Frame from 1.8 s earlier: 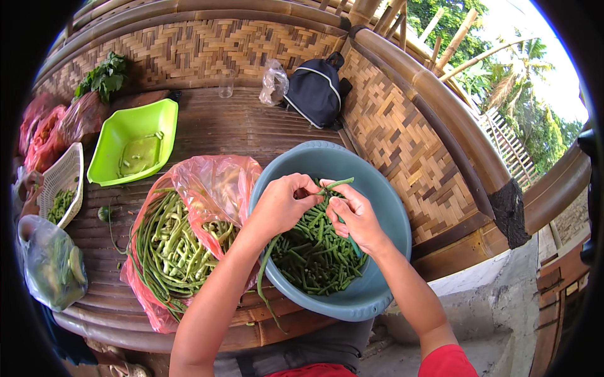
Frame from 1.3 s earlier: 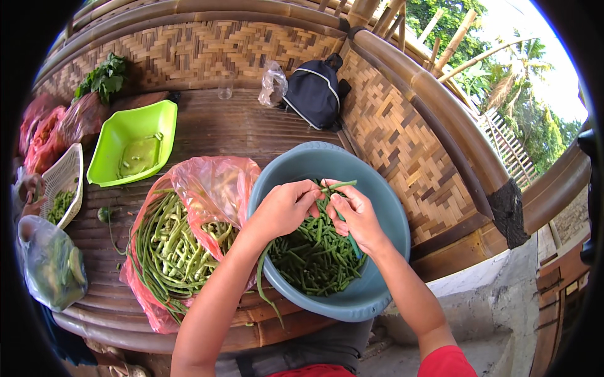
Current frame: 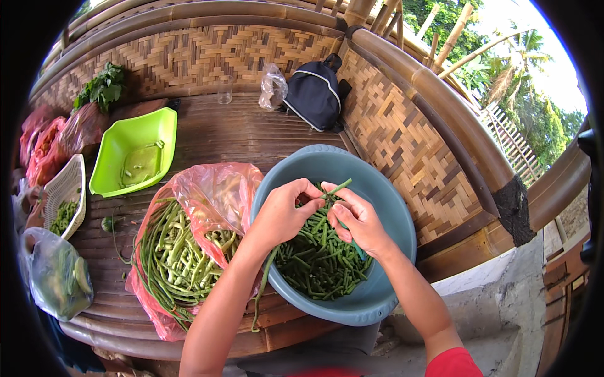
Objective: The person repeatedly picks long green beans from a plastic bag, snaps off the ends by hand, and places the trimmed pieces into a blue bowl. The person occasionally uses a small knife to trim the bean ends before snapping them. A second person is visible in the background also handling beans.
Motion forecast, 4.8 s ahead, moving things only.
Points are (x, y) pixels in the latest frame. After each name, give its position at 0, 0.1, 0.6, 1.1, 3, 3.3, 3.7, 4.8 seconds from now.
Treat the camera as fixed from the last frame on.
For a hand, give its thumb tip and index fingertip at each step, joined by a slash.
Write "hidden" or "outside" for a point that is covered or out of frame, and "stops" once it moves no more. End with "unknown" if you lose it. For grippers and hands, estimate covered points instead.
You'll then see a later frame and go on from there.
small knife with teal handle: (346, 230) (346, 230) (345, 232) (353, 226) (351, 229) (349, 233) (358, 221) (346, 230)
long green bean: (277, 248) (276, 248) (288, 245) (272, 250) (313, 246) (313, 227) (323, 201) (317, 210)
left hand: (319, 202)/(316, 201) (319, 202)/(314, 201) (318, 205)/(310, 201) (319, 198)/(320, 198) (319, 204)/(316, 200) (323, 203)/(320, 202) (327, 207)/(329, 205) (318, 202)/(309, 201)
right hand: (334, 204)/(323, 187) (333, 205)/(321, 188) (330, 207)/(319, 191) (340, 197)/(337, 173) (337, 203)/(330, 181) (335, 208)/(326, 182) (352, 193)/(345, 170) (332, 205)/(322, 187)

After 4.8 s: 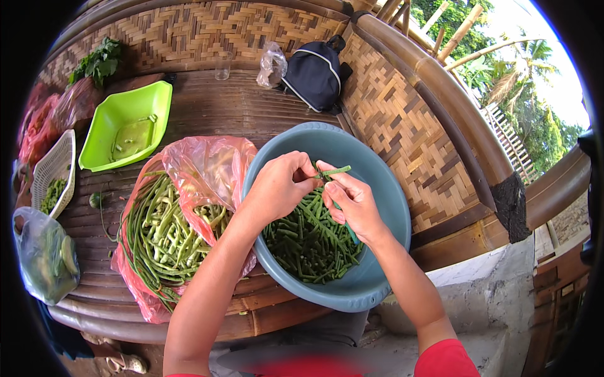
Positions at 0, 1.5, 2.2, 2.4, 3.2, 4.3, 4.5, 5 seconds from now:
long green bean: (312, 188) (305, 200) (324, 175) (322, 175) (323, 177) (322, 177) (324, 176) (327, 172)
left hand: (313, 181)/(304, 178) (319, 176)/(323, 174) (317, 184)/(309, 180) (318, 186)/(309, 180) (321, 181)/(325, 184) (321, 180)/(317, 181) (321, 180)/(320, 180) (320, 179)/(325, 179)
right hand: (328, 183)/(318, 165) (345, 177)/(334, 154) (331, 182)/(318, 165) (331, 181)/(321, 162) (339, 178)/(332, 155) (333, 185)/(320, 163) (336, 182)/(321, 162) (338, 179)/(327, 158)

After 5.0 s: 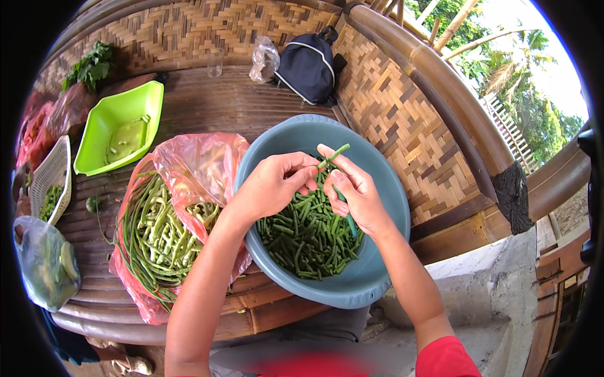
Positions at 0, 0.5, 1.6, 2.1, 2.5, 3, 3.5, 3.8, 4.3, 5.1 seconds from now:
long green bean: (321, 165) (314, 169) (316, 162) (309, 171) (303, 178) (316, 163) (319, 161) (318, 162) (318, 165) (315, 169)
left hand: (313, 172)/(319, 173) (310, 176)/(300, 174) (306, 170)/(309, 165) (306, 171)/(305, 167) (308, 166)/(315, 139) (310, 171)/(312, 163) (305, 168)/(310, 167) (303, 170)/(309, 170) (305, 175)/(302, 176) (306, 169)/(306, 170)
right hand: (333, 172)/(321, 150) (327, 172)/(314, 157) (330, 172)/(321, 149) (332, 165)/(328, 144) (332, 169)/(331, 144) (337, 164)/(328, 144) (325, 176)/(316, 153) (323, 176)/(313, 156) stops

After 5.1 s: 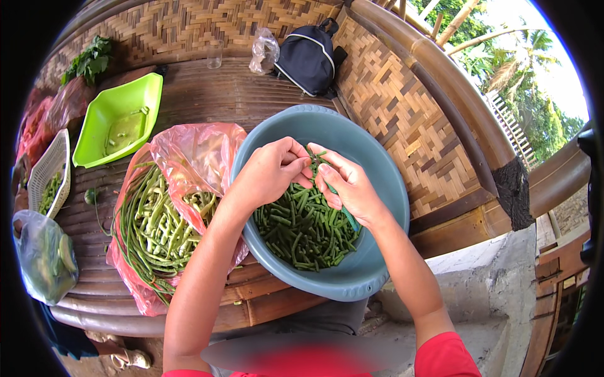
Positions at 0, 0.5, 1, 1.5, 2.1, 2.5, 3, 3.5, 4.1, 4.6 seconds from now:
small knife with teal handle: (339, 198) (340, 195) (337, 196) (337, 195) (346, 197) (353, 192) (344, 181) (341, 177) (323, 183) (320, 185)
long green bean: (313, 158) (315, 153) (317, 155) (316, 156) (323, 152) (307, 133) hidden hidden hidden hidden
left hand: (304, 159)/(303, 160) (305, 158)/(304, 161) (306, 158)/(306, 162) (308, 161)/(305, 161) (311, 149)/(309, 158) (304, 128)/(302, 148) (160, 191)/(156, 182) (134, 219)/(127, 205) (148, 199)/(142, 184) (139, 199)/(134, 189)
right hand: (321, 167)/(311, 149) (326, 160)/(315, 145) (321, 167)/(310, 148) (322, 165)/(311, 148) (327, 160)/(317, 144) (336, 153)/(328, 140) (331, 170)/(335, 146) (331, 173)/(333, 142) (315, 185)/(314, 163) (313, 185)/(312, 165)

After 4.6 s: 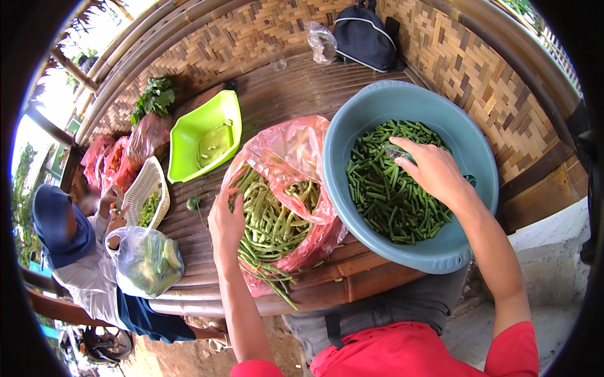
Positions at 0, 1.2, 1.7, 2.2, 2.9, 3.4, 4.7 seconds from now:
small knife with teal handle: (408, 158) (407, 160) (414, 135) (283, 241) (272, 226) (261, 202) (280, 173)
long green bean: hidden (168, 276) (242, 316) (267, 312) (271, 316) (281, 311) (289, 288)
left hand: (240, 198)/(234, 191) (88, 320)/(86, 293) (203, 263)/(197, 248) (261, 238)/(252, 231) (260, 222)/(249, 222) (255, 209)/(251, 205) (262, 239)/(268, 231)
right hand: (400, 160)/(396, 140) (400, 163)/(397, 132) (405, 134)/(400, 91) (283, 253)/(260, 188) (267, 228)/(248, 204) (253, 204)/(246, 196) (275, 183)/(257, 158)

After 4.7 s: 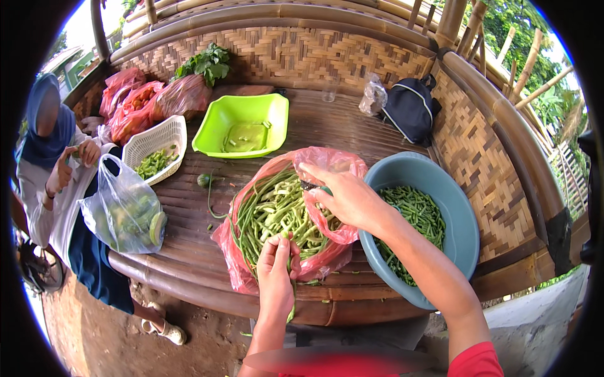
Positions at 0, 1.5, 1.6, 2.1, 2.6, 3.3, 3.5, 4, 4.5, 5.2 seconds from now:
small knife with teal handle: (321, 189) (427, 217) (426, 219) (423, 224) (427, 225) (425, 226) (426, 224) stops
long green bean: (292, 292) (367, 230) (365, 232) (365, 236) (363, 237) (361, 236) (360, 236) (360, 233) stops
left hand: (283, 239)/(290, 234) (406, 193)/(407, 190) (406, 194)/(405, 191) (401, 194)/(397, 191) (401, 195)/(402, 193) (404, 194)/(401, 192) (403, 196)/(401, 194) (405, 194)/(403, 194) (410, 200)/(407, 199) (411, 196)/(409, 199)
right hand: (314, 196)/(306, 168) (422, 195)/(418, 173) (420, 196)/(416, 175) (414, 201)/(408, 183) (421, 195)/(410, 183) (419, 199)/(410, 189) (421, 196)/(414, 188) (421, 195)/(413, 187) (422, 195)/(416, 193) (428, 195)/(420, 180)

